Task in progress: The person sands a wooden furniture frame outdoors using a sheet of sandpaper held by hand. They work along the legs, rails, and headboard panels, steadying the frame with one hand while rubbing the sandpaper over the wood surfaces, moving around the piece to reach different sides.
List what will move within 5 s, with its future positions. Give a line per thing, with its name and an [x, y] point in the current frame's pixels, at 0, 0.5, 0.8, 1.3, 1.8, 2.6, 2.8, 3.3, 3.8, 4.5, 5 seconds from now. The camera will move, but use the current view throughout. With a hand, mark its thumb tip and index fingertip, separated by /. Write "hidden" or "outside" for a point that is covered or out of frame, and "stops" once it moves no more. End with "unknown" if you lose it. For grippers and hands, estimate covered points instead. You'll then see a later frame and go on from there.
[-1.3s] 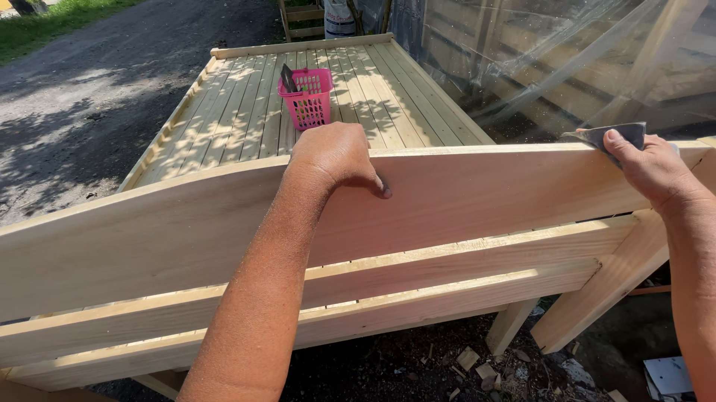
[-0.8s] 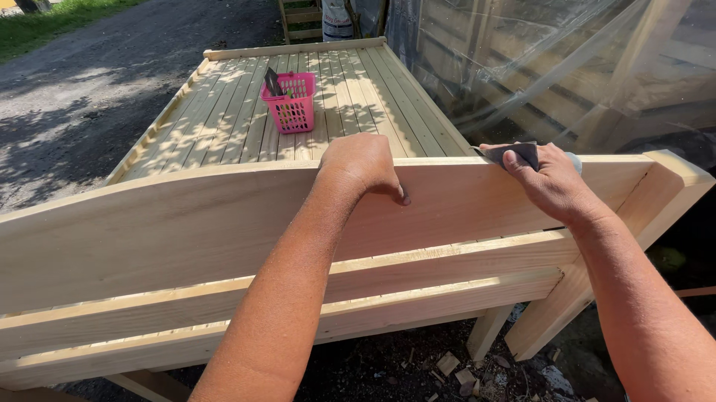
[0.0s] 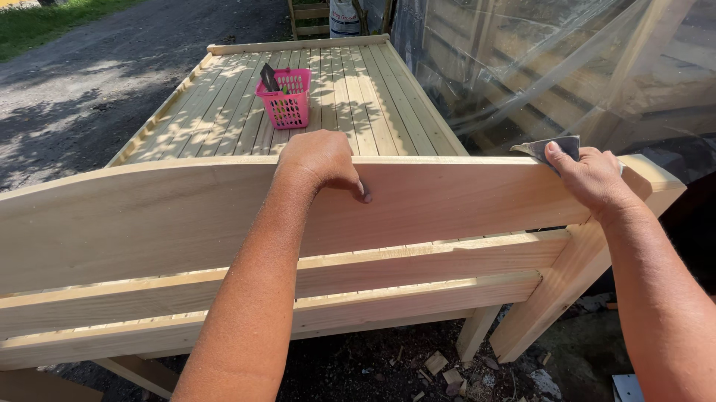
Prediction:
gray sandpaper sheet: [556, 148] [547, 149] [477, 157] [463, 166] [462, 171] [443, 166] [555, 166] [357, 169] [337, 172] [277, 165] [348, 167]
left hand: [363, 206]/[332, 177] [354, 207]/[324, 183] [355, 209]/[326, 181] [359, 210]/[333, 181] [362, 210]/[340, 180] [303, 206]/[278, 180] [272, 206]/[245, 179] [269, 206]/[246, 178] [233, 209]/[216, 183] [203, 213]/[195, 191] [204, 218]/[196, 189]
right hand: [542, 144]/[546, 165] [535, 144]/[539, 165] [470, 161]/[468, 166] [451, 172]/[444, 161] [452, 179]/[445, 164] [428, 172]/[424, 159] [535, 159]/[529, 156] [337, 177]/[331, 160] [307, 178]/[300, 159] [245, 183]/[234, 159] [314, 180]/[315, 151]

